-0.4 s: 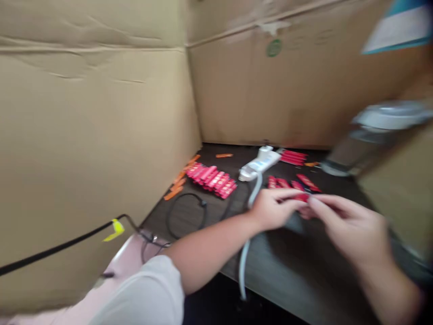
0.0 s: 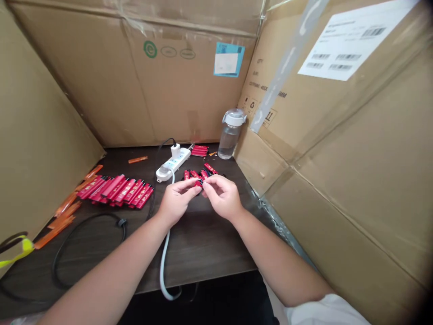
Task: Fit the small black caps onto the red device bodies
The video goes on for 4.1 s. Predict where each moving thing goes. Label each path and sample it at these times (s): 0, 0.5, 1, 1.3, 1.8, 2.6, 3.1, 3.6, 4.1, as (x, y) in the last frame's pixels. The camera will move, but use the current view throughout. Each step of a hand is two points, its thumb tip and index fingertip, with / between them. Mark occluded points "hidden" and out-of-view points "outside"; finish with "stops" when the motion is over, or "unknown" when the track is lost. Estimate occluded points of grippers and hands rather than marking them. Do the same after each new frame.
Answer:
red device body: (199, 184) (199, 185) (200, 186) (200, 186) (199, 186) (199, 188) (199, 189) (199, 190) (177, 177)
left hand: (202, 189)/(199, 180) (203, 190)/(201, 181) (204, 191)/(203, 183) (204, 191)/(203, 182) (204, 191)/(203, 182) (200, 193)/(202, 184) (201, 194)/(204, 185) (200, 194)/(204, 187) (184, 181)/(181, 175)

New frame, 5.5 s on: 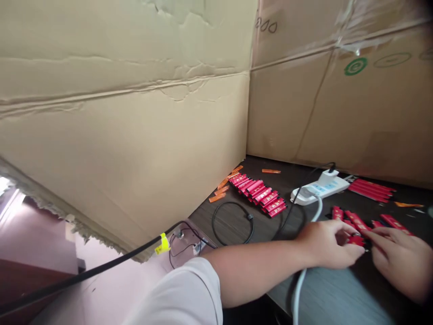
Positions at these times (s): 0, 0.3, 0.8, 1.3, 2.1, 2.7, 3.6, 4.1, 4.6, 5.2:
red device body: (356, 241) (357, 239) (342, 223) (340, 222) (342, 224) (350, 232) (367, 238) (370, 238) (364, 233) (343, 232)
left hand: (371, 258)/(361, 238) (369, 251)/(362, 237) (349, 231)/(348, 225) (346, 230)/(344, 222) (349, 232)/(347, 224) (362, 240)/(359, 231) (371, 244)/(380, 243) (376, 247)/(378, 241) (382, 245)/(378, 239) (364, 240)/(340, 245)
right hand: (369, 244)/(356, 237) (369, 240)/(359, 235) (387, 243)/(371, 236) (367, 240)/(357, 233) (363, 247)/(363, 243) (388, 242)/(380, 239) (391, 248)/(371, 231) (391, 247)/(376, 233) (390, 249)/(371, 229) outside/(430, 236)

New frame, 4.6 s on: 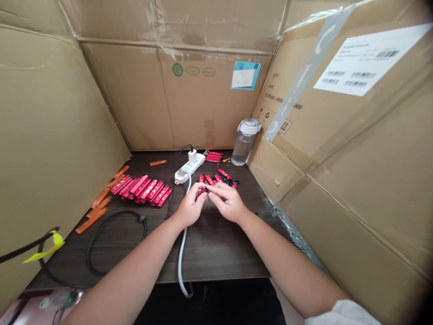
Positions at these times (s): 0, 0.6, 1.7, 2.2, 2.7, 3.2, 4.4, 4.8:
red device body: (202, 190) (196, 195) (201, 205) (201, 203) (202, 204) (202, 204) (199, 200) (198, 201)
left hand: (209, 193)/(210, 190) (204, 195)/(197, 204) (210, 206)/(199, 212) (209, 205)/(199, 212) stops
right hand: (211, 194)/(203, 186) (233, 174)/(223, 178) (239, 180)/(240, 184) (236, 188)/(240, 193) (233, 193)/(235, 198) (248, 210)/(252, 208) (244, 178)/(240, 178) (236, 183)/(232, 183)

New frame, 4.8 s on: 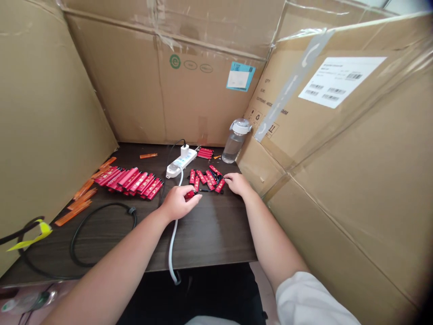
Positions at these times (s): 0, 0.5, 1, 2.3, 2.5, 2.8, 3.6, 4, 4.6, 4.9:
left hand: (200, 196)/(190, 202) (201, 197)/(190, 203) (200, 197)/(189, 203) (201, 196)/(189, 202) (203, 188)/(195, 197) (201, 185)/(200, 195) (203, 193)/(200, 195) (200, 191)/(197, 194) (204, 196)/(200, 200) (205, 194)/(196, 203)
right hand: (225, 179)/(222, 179) (225, 180)/(224, 181) (227, 184)/(227, 185) (212, 181)/(219, 186) (207, 182)/(213, 187) (206, 181)/(209, 188) (203, 187)/(206, 190) (204, 187)/(205, 191) (206, 184)/(208, 189) (204, 189)/(205, 192)

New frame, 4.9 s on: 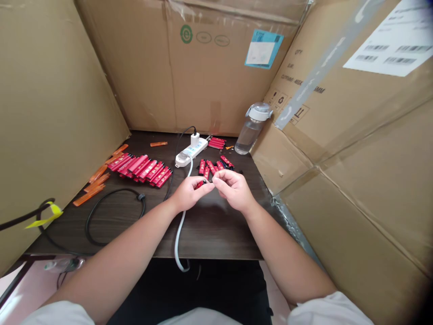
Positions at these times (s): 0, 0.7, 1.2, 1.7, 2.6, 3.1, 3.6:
right hand: (213, 180)/(214, 183) (211, 184)/(211, 188) (208, 185)/(211, 188) (209, 186)/(213, 187) (219, 184)/(216, 174) (217, 176)/(217, 172) (216, 181)/(212, 174)

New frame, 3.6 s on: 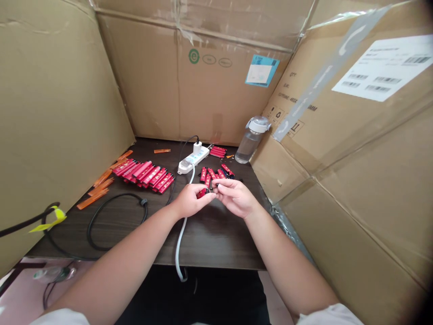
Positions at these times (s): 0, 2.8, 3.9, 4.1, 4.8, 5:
red device body: (202, 192) (207, 196) (186, 171) (170, 162) hidden hidden
left hand: (215, 195)/(203, 201) (215, 198)/(207, 206) (195, 174)/(189, 166) (171, 162)/(171, 157) (144, 157)/(143, 158) (197, 168)/(198, 170)

